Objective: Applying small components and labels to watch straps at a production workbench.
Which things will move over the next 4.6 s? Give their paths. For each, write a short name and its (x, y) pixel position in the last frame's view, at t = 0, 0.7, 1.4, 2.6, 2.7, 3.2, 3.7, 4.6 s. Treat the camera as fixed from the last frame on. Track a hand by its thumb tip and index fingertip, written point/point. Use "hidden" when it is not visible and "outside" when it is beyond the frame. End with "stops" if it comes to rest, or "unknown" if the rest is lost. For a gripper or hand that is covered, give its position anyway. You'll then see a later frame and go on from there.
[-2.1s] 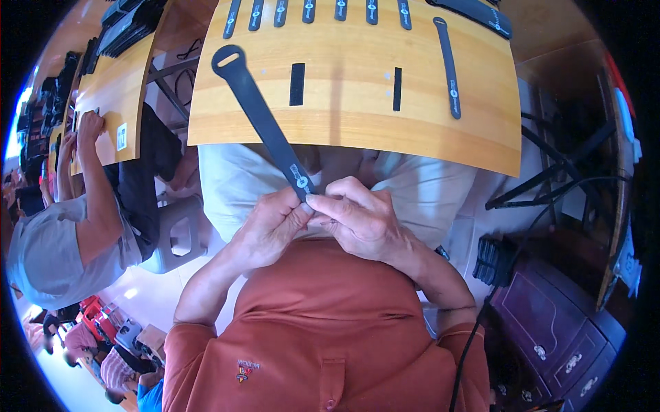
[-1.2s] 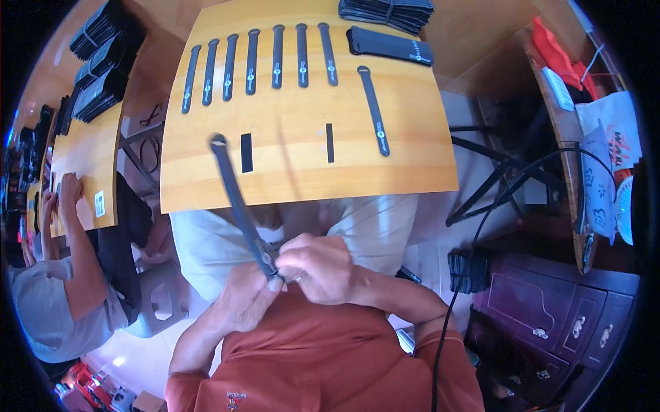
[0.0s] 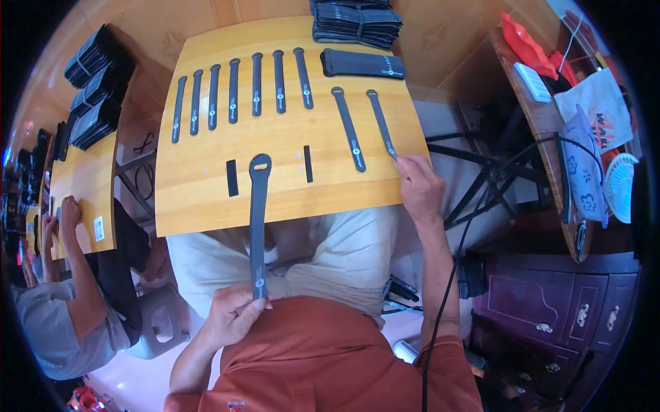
black strap with logo: (258, 227) (293, 218) (218, 238) (195, 257) stops
left hand: (262, 300)/(269, 301) (290, 290)/(284, 290) (268, 288)/(266, 276) (254, 271)/(251, 258) (255, 272)/(253, 260) (253, 271)/(250, 259) (253, 268)/(252, 257) (258, 266)/(259, 257)
right hand: (403, 166)/(403, 160) (287, 263)/(287, 234) (282, 250)/(278, 218) (281, 271)/(272, 258) stops

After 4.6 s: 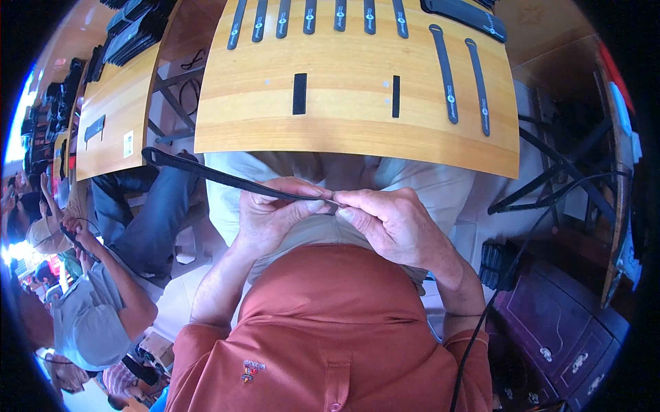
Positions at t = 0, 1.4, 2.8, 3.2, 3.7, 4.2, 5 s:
black strap with logo: (237, 182) (237, 184) (255, 213) (235, 198) (240, 187) (236, 199) (266, 128)
left hand: (317, 205)/(320, 194) (314, 205)/(320, 191) (326, 209)/(328, 196) (323, 201)/(327, 189) (318, 192)/(318, 178) (325, 202)/(325, 189) (330, 185)/(316, 186)
right hand: (346, 215)/(340, 200) (343, 217)/(335, 203) (342, 216)/(339, 210) (337, 208)/(335, 211) (337, 200)/(331, 181) (340, 209)/(326, 191) (332, 198)/(327, 176)

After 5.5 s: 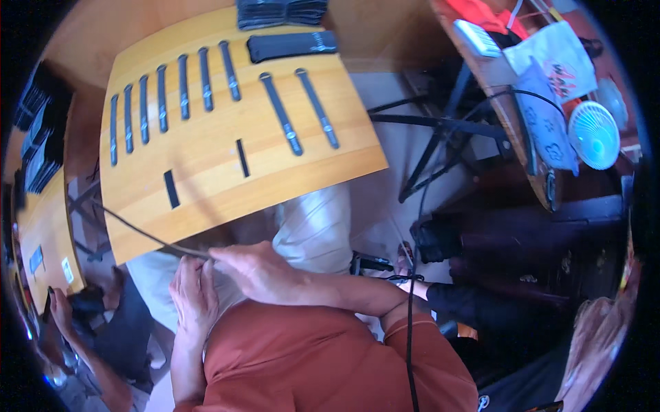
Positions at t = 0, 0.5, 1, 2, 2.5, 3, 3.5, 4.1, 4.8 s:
black strap with logo: (155, 239) (193, 272) (213, 243) (239, 332) (182, 337) (211, 345) (218, 320) (247, 315) (200, 259)
black strap with logo: hidden hidden hidden (298, 236) (430, 94) (356, 88) (346, 100) (341, 103) (341, 103)
small purple craft knife: hidden hidden (241, 344) (371, 204) hidden hidden hidden hidden (242, 213)
left hand: (207, 266)/(205, 266) (216, 311)/(211, 312) (215, 323)/(212, 322) (212, 382)/(211, 381) outside outside/(208, 406) (210, 375)/(211, 373) (256, 345)/(250, 341) (204, 284)/(205, 283)
right hand: (223, 269)/(214, 250) (242, 300)/(226, 300) (229, 334)/(237, 331) (335, 187)/(340, 190) (434, 109)/(437, 115) (387, 121)/(385, 112) (366, 146)/(366, 136) (267, 306)/(240, 299) (251, 219)/(236, 195)

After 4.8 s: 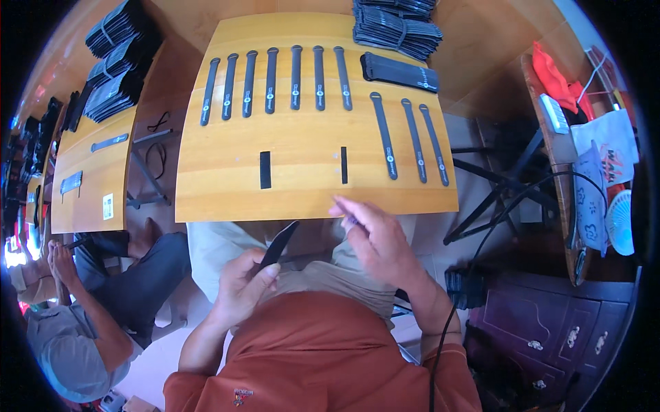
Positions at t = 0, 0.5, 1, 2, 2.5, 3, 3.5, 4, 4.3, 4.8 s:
black strap with logo: (277, 245) (271, 237) (266, 231) (335, 224) (310, 216) (303, 182) (306, 158) stops
small purple craft knife: (350, 217) (394, 130) (418, 93) stops
left hand: (274, 269)/(275, 268) (269, 260)/(271, 263) (266, 253)/(265, 256) (291, 245)/(298, 229) (265, 222)/(266, 212) (252, 185)/(254, 175) (254, 156)/(258, 152) stops
right hand: (347, 224)/(339, 198) (403, 146)/(404, 130) (430, 96)/(425, 88) (357, 225)/(355, 215) (350, 215)/(349, 206) (356, 181)/(353, 174) (358, 156)/(358, 150) (365, 154)/(365, 150) stops

